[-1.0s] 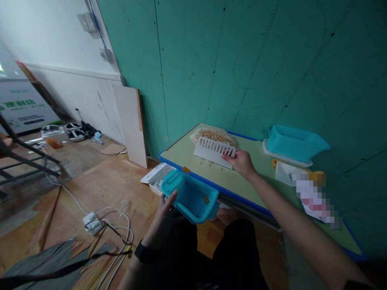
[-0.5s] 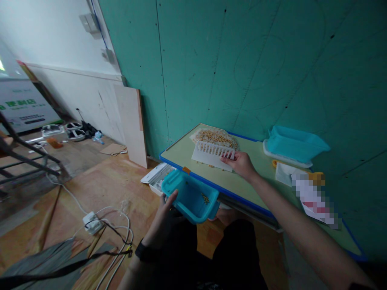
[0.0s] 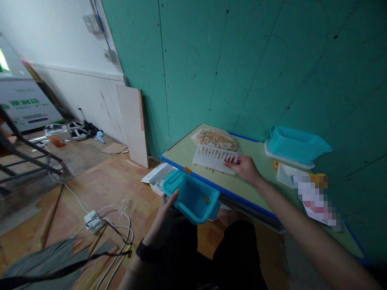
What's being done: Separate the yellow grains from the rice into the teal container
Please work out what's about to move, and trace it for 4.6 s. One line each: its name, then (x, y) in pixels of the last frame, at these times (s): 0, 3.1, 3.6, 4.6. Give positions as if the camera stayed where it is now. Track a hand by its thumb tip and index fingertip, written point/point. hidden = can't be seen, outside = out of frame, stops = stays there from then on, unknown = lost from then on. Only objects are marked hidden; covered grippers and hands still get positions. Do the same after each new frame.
white slotted plastic scraper: (215, 160) (225, 168) (226, 169) (208, 170)
left hand: (179, 188)/(175, 186) (180, 192)/(176, 189) (180, 192)/(176, 189) (179, 195)/(182, 193)
right hand: (220, 162)/(223, 162) (231, 171)/(234, 173) (231, 173)/(233, 176) (224, 180)/(212, 174)

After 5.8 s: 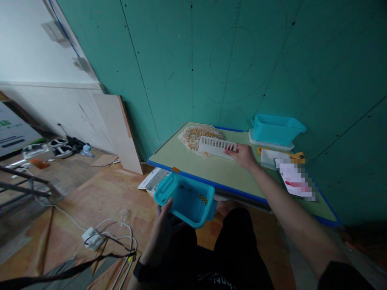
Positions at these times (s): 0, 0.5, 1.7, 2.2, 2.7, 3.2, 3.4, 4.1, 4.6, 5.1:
small teal plastic container: (185, 199) (185, 199) (186, 199) (186, 200) (199, 207) stops
white slotted plastic scraper: (218, 147) (216, 150) (215, 151) (214, 152) (212, 154) (211, 156) (210, 157) (209, 159) stops
left hand: (174, 195)/(167, 195) (174, 195)/(169, 194) (174, 196)/(170, 193) (172, 198)/(168, 196) (183, 199)/(177, 198) (185, 197)/(179, 197) (184, 197)/(178, 196) (184, 198)/(178, 196) (184, 198)/(181, 194) unknown
right hand: (223, 151)/(226, 153) (220, 151)/(224, 153) (219, 154)/(222, 153) (217, 156)/(221, 155) (216, 158)/(220, 156) (216, 160)/(219, 158) (216, 160)/(218, 158) (216, 163)/(218, 161) stops

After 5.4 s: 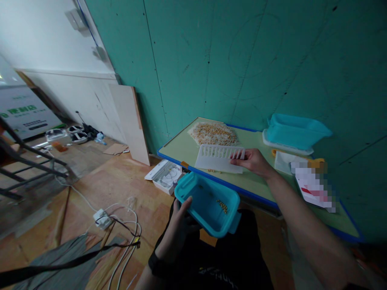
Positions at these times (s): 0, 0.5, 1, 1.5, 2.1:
small teal plastic container: (207, 204) (208, 203) (209, 201) (209, 200) (203, 198)
white slotted plastic scraper: (220, 159) (223, 161) (230, 170) (231, 179) (226, 169)
right hand: (227, 163)/(229, 161) (230, 166)/(232, 164) (237, 174)/(238, 176) (237, 185)/(233, 184) (244, 176)/(229, 170)

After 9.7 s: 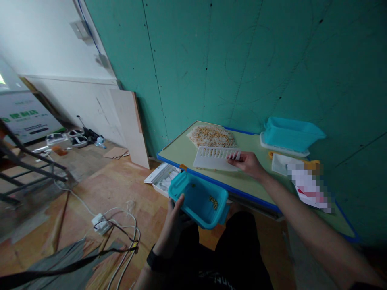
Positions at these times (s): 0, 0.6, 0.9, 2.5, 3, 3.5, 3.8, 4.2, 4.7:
white slotted plastic scraper: (217, 159) (217, 161) (218, 163) (225, 148) (215, 151) (213, 154) (213, 155) (212, 159) (214, 162)
right hand: (223, 162)/(225, 160) (224, 165)/(227, 163) (226, 167)/(228, 165) (230, 151)/(234, 150) (219, 154)/(224, 152) (219, 156)/(222, 154) (219, 158)/(222, 156) (218, 161)/(221, 159) (222, 164)/(225, 162)

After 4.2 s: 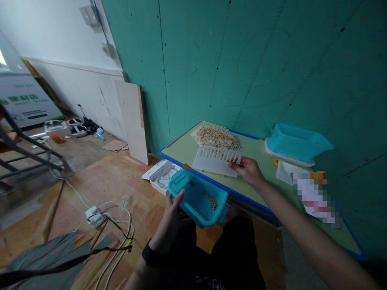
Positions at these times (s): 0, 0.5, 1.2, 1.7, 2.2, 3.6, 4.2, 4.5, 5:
small teal plastic container: (198, 197) (203, 201) (209, 201) (207, 202) (202, 203) (206, 202) (204, 206) (204, 204) (206, 203)
white slotted plastic scraper: (217, 161) (219, 164) (223, 176) (205, 181) (192, 167) (246, 159) (186, 177) (196, 175) (235, 175)
left hand: (184, 186)/(179, 186) (188, 188)/(182, 188) (195, 190)/(187, 186) (194, 191)/(187, 188) stops
right hand: (225, 164)/(226, 162) (228, 168)/(230, 165) (231, 181)/(232, 183) (221, 190)/(210, 186) (205, 178)/(195, 172) (259, 173)/(255, 170) (207, 188)/(193, 182) (215, 187)/(201, 180) (253, 190)/(239, 182)

